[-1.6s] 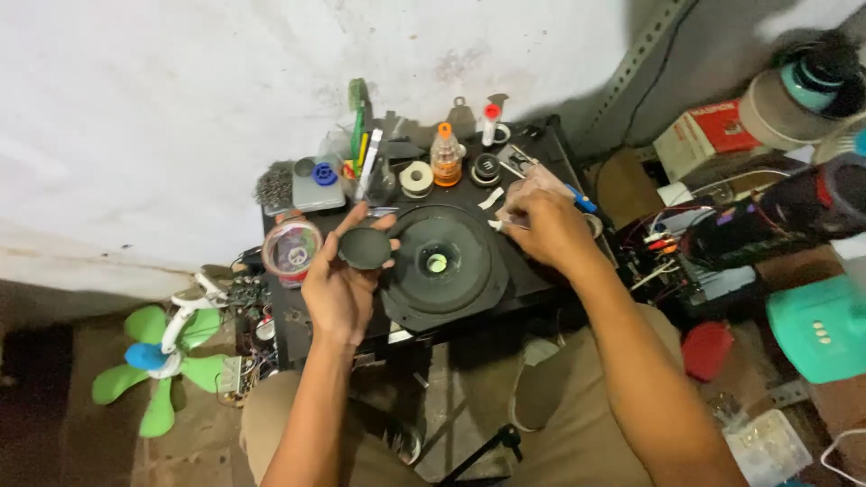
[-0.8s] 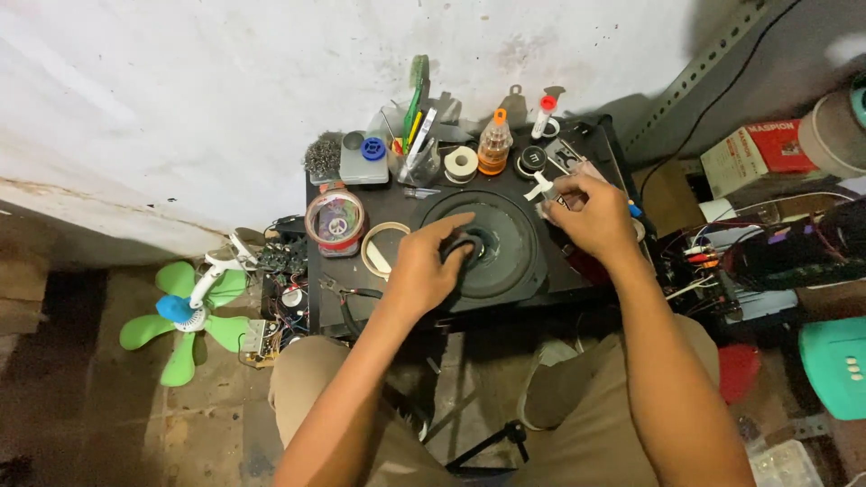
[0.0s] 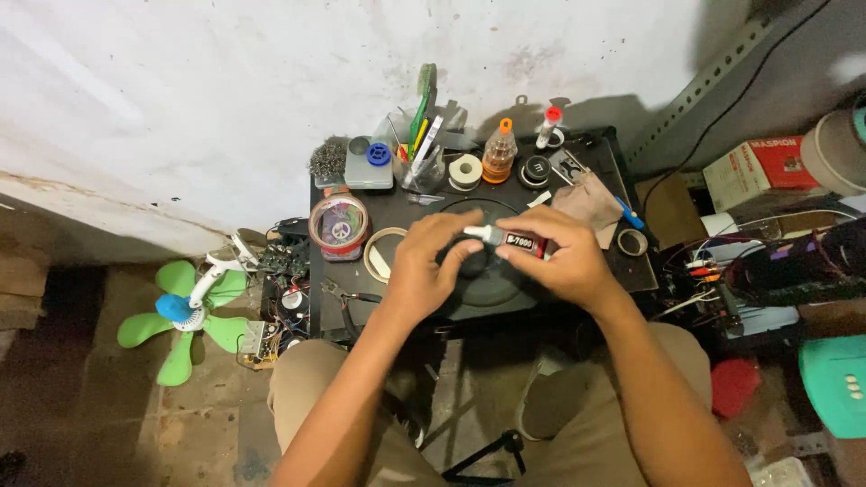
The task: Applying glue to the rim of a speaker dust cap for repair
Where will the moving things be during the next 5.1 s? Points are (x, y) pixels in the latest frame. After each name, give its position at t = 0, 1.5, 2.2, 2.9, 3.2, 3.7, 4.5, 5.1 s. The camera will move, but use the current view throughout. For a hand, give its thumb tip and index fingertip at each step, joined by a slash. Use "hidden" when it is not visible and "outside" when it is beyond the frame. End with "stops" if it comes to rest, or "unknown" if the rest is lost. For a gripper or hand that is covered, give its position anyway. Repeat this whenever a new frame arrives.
B-7000 glue tube: (522, 242) (640, 178) (657, 175) (643, 182) (612, 201) (565, 229) (578, 211) (582, 212)
small white glue tube cap: (475, 231) hidden hidden hidden hidden hidden (545, 257) (545, 257)
left hand: (479, 241)/(481, 215) (537, 159)/(539, 202) (559, 239)/(561, 236) (587, 202)/(591, 200) (565, 245)/(578, 244) (518, 289)/(511, 309) (378, 324)/(373, 339) (365, 309)/(367, 310)
right hand: (501, 250)/(498, 225) (662, 168)/(631, 159) (681, 164)/(653, 159) (658, 167)/(629, 169) (609, 186)/(591, 190) (547, 216)/(532, 251) (575, 178)/(565, 212) (579, 179)/(568, 212)

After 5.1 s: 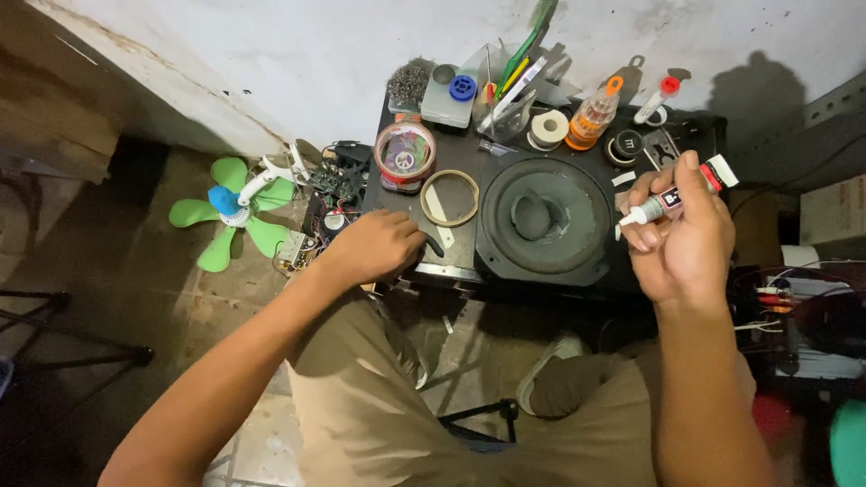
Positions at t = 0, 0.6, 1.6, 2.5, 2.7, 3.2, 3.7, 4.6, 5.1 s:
black speaker dust cap: (530, 215) (530, 215) (530, 215) (530, 215) (536, 218) (539, 185) (557, 205) stops
B-7000 glue tube: (679, 193) (684, 196) (683, 195) (672, 198) (680, 195) (667, 187) (621, 184) (642, 174) (634, 178)
left hand: (407, 244)/(409, 245) (409, 242)/(399, 244) (422, 252)/(428, 244) (508, 210)/(491, 202) (525, 211)/(502, 206) (518, 176)/(515, 183) (549, 190)/(543, 202) (539, 184)/(571, 173) (542, 189)/(574, 175)
right hand: (690, 155)/(661, 190) (695, 156)/(667, 194) (699, 157)/(666, 192) (694, 160)/(654, 187) (701, 158)/(658, 184) (700, 157)/(651, 172) (651, 165)/(601, 168) (656, 169)/(632, 153) (642, 170)/(619, 161)

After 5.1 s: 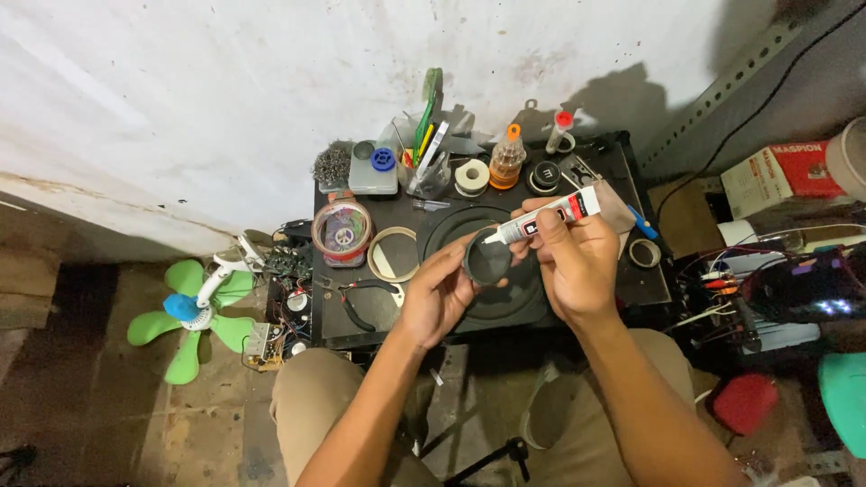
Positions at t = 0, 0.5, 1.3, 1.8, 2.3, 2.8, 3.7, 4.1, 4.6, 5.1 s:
B-7000 glue tube: (544, 218) (539, 218) (541, 215) (543, 214) (541, 218) (539, 220) (524, 235) stops
right hand: (547, 211)/(528, 204) (539, 211)/(524, 206) (547, 206)/(530, 201) (548, 207)/(529, 202) (543, 210)/(526, 206) (540, 212)/(524, 207) (520, 230)/(504, 229) stops

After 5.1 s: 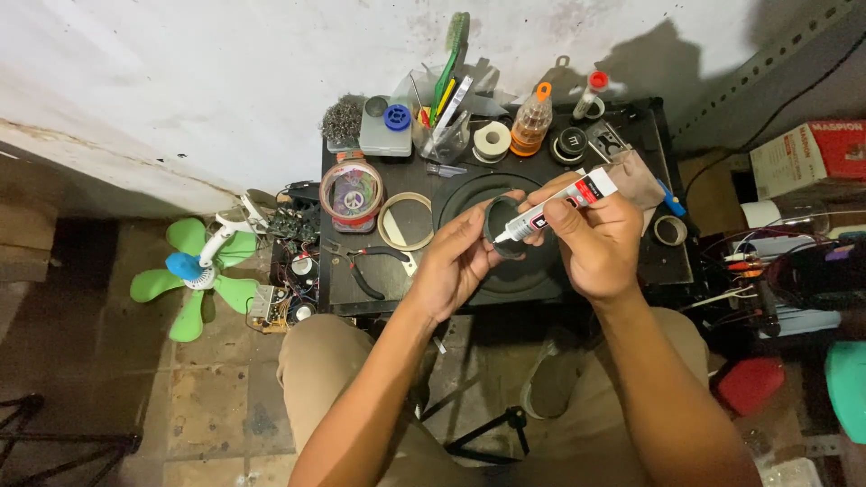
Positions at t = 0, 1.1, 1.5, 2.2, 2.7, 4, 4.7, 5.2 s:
black speaker dust cap: (505, 226) (508, 227) (508, 228) (515, 233) stops
B-7000 glue tube: (558, 207) (557, 206) (556, 206) (563, 202) (563, 203) (565, 199) (570, 196) (574, 193)
left hand: (482, 210)/(515, 194) (484, 210)/(515, 199) (485, 212)/(515, 198) (490, 217)/(521, 199) (491, 215)/(525, 197) (496, 214)/(528, 193) (497, 218)/(528, 198) (494, 222)/(523, 201)
right hand: (554, 200)/(536, 198) (553, 197)/(535, 195) (553, 197)/(536, 195) (561, 192)/(543, 190) (563, 193)/(546, 191) (563, 191)/(544, 189) (571, 185)/(555, 184) (578, 183)/(558, 180)

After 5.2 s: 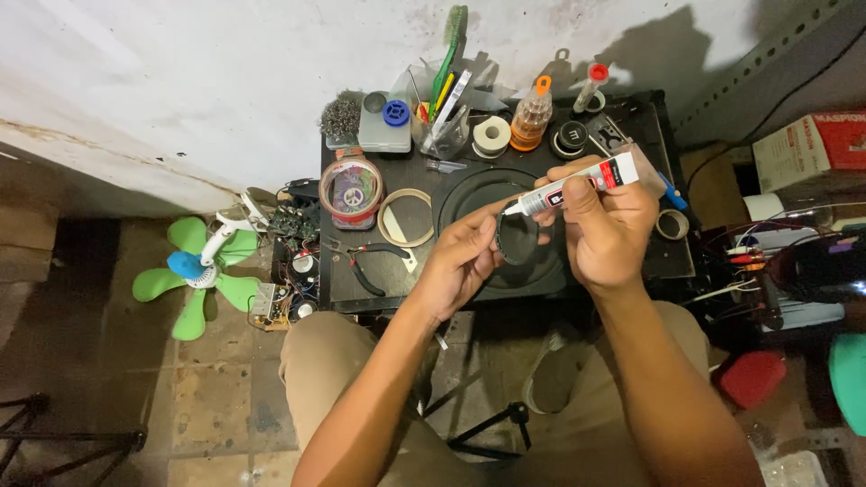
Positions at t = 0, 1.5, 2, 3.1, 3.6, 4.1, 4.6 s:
black speaker dust cap: (516, 234) (511, 232) (508, 232) (502, 231) (502, 231) (497, 228) (494, 225)
left hand: (493, 217)/(522, 196) (493, 219)/(523, 198) (490, 212)/(524, 202) (474, 208)/(515, 215) (476, 208)/(518, 217) (468, 200)/(514, 212) (464, 197)/(515, 204)
right hand: (577, 177)/(556, 174) (577, 170)/(556, 168) (582, 170)/(561, 168) (583, 168)/(563, 165) stops

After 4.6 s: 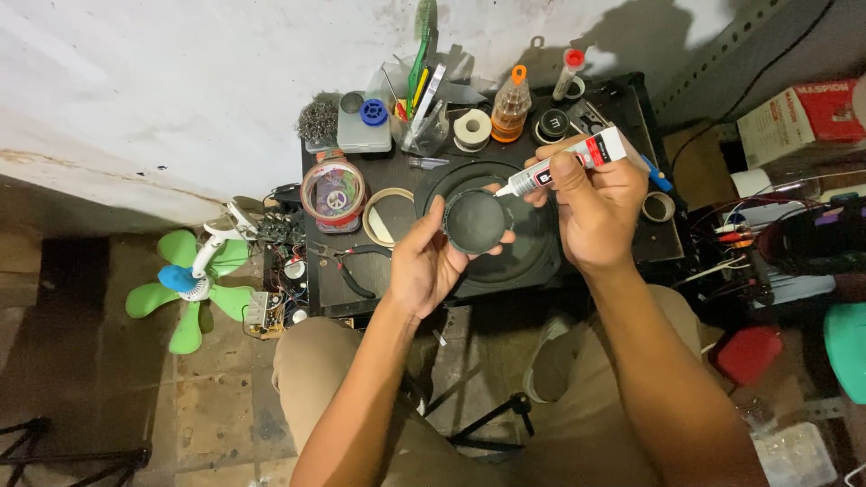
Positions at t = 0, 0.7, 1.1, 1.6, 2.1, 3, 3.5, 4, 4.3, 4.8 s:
black speaker dust cap: (475, 221) (470, 220) (467, 217) (463, 214) (461, 212) stops
B-7000 glue tube: (562, 165) (562, 167) (561, 169) (560, 170) (560, 173) (556, 178) (553, 181) (549, 183) (546, 186) (541, 191)
left hand: (442, 194)/(494, 198) (436, 196)/(489, 190) (431, 192)/(487, 188) (426, 190)/(481, 188) (423, 192)/(479, 187) (420, 188)/(480, 175) stops
right hand: (562, 151)/(543, 153) (561, 153)/(541, 153) (561, 155)/(542, 157) (559, 157)/(539, 159) (556, 160)/(539, 162) (550, 166)/(534, 167) (547, 167)/(531, 167) (541, 175)/(525, 176) (537, 176)/(521, 176) (528, 185)/(516, 185)

